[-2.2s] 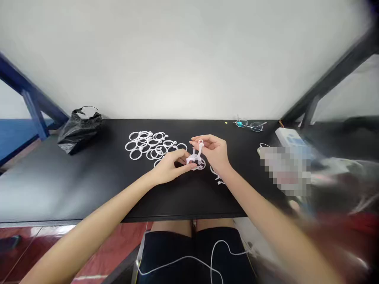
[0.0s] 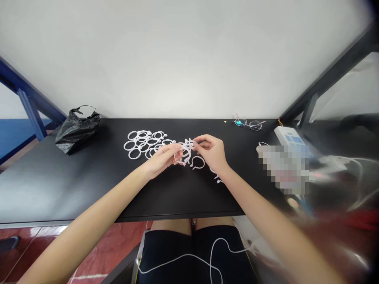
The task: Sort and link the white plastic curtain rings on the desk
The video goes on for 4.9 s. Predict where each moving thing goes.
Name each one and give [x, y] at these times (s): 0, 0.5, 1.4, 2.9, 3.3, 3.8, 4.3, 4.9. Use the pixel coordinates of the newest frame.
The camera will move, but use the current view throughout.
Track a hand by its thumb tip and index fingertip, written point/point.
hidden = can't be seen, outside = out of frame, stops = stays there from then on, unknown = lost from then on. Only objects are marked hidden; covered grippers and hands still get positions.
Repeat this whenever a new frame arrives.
white plastic curtain ring: [190, 147] [197, 137] [201, 138] [197, 146] [191, 141] [185, 148] [172, 140] [170, 143]
white plastic curtain ring: [185, 154] [190, 158] [196, 161] [196, 160] [196, 160] [196, 160] [196, 160] [194, 153]
left hand: [181, 145]/[180, 157] [193, 166]/[192, 166] [191, 167]/[195, 160] [191, 166]/[195, 161] [187, 155]/[185, 139] [188, 156]/[186, 144] [176, 146]/[171, 147] [171, 147]/[168, 146]
right hand: [192, 143]/[194, 143] [194, 139]/[199, 139] [199, 131]/[197, 143] [197, 136]/[195, 140] [192, 142]/[188, 139] [190, 142]/[185, 142] [182, 157]/[182, 144] [187, 157]/[185, 152]

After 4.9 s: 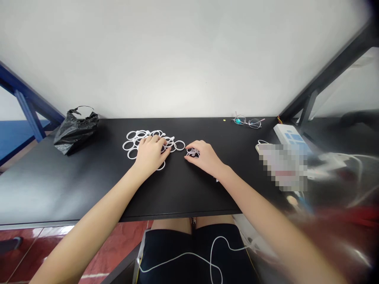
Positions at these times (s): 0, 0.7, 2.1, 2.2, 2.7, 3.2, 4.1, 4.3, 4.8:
white plastic curtain ring: hidden [193, 157] [190, 158] [190, 158] [189, 158] [189, 158] [185, 165] stops
left hand: [170, 147]/[167, 145] [190, 167]/[194, 159] [188, 165]/[187, 165] [189, 165]/[187, 165] [189, 164]/[188, 165] [189, 164]/[188, 165] [189, 163]/[189, 164] [189, 163]/[190, 164] [187, 162]/[191, 162]
right hand: [186, 156]/[184, 151] [190, 151]/[189, 148] [193, 148]/[190, 146] [193, 148]/[190, 146] [192, 149]/[190, 148] stops

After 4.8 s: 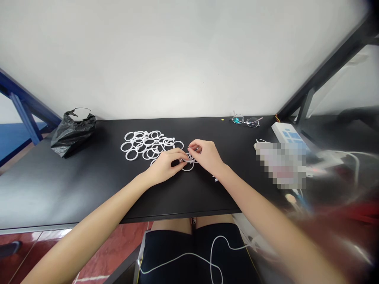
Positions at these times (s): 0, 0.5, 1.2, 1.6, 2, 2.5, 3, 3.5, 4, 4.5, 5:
white plastic curtain ring: [187, 164] [186, 163] [185, 163] [186, 163] [185, 161] [183, 160] [183, 160] stops
left hand: [186, 162]/[190, 162] [187, 162]/[190, 161] [189, 166]/[192, 160] [189, 165]/[192, 160] [188, 164]/[190, 158] [187, 160]/[189, 157] stops

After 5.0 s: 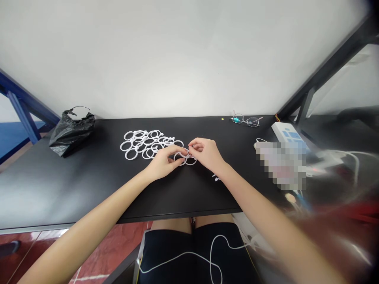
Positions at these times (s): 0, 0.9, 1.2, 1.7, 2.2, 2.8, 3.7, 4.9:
white plastic curtain ring: [191, 153] [191, 152] [191, 150] [189, 149] [187, 147] [188, 147] [188, 144] [197, 146]
left hand: [185, 159]/[187, 155] [186, 157]/[188, 154] [186, 156]/[186, 153] [186, 156]/[185, 154] [182, 153]/[181, 152] [183, 156]/[182, 153] [181, 150]/[181, 150] [181, 153]/[183, 152]
right hand: [190, 149]/[189, 149] [190, 148]/[188, 149] [192, 146]/[189, 146] [188, 148]/[185, 148] [186, 151]/[178, 150] [183, 151]/[182, 153] [190, 140]/[191, 144] [193, 146]/[190, 144]

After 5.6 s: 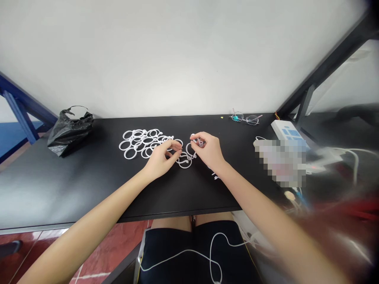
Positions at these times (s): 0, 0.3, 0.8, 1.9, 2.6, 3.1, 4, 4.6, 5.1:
white plastic curtain ring: [197, 142] [197, 134] [186, 143] [181, 148] [179, 143] [158, 141] hidden hidden hidden
white plastic curtain ring: [181, 157] [181, 157] [181, 157] [181, 157] [181, 157] [181, 157] [180, 156] [176, 148] [176, 144]
left hand: [182, 152]/[183, 148] [181, 151]/[182, 145] [185, 156]/[181, 136] [184, 153]/[187, 145] [182, 150]/[180, 140] [166, 144]/[163, 135] [178, 164]/[182, 163] [181, 151]/[181, 152] [178, 149]/[178, 147]
right hand: [194, 142]/[190, 141] [194, 141]/[188, 130] [185, 146]/[180, 137] [185, 144]/[184, 146] [184, 143]/[183, 143] [188, 136]/[188, 139] [189, 136]/[189, 139] [181, 149]/[182, 144] [180, 148]/[182, 146]

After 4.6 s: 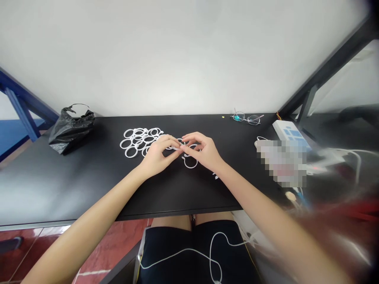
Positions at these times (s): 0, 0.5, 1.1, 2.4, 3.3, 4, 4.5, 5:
white plastic curtain ring: [176, 148] [176, 143] [175, 143] [172, 147] [169, 151] [168, 151] [168, 151] hidden
white plastic curtain ring: [191, 161] [191, 161] [191, 161] [191, 161] [189, 157] [190, 154] [191, 143] [188, 148]
left hand: [182, 150]/[181, 151] [179, 148]/[178, 146] [179, 144]/[182, 140] [182, 150]/[182, 152] [175, 152]/[172, 150] [175, 153]/[173, 150] [175, 152]/[174, 149] [180, 151]/[182, 150]
right hand: [181, 148]/[182, 143] [181, 147]/[183, 145] [182, 147]/[182, 145] [181, 152]/[181, 149] [182, 160]/[178, 157] [184, 154]/[182, 154] [189, 143]/[187, 144] [189, 142]/[186, 145]

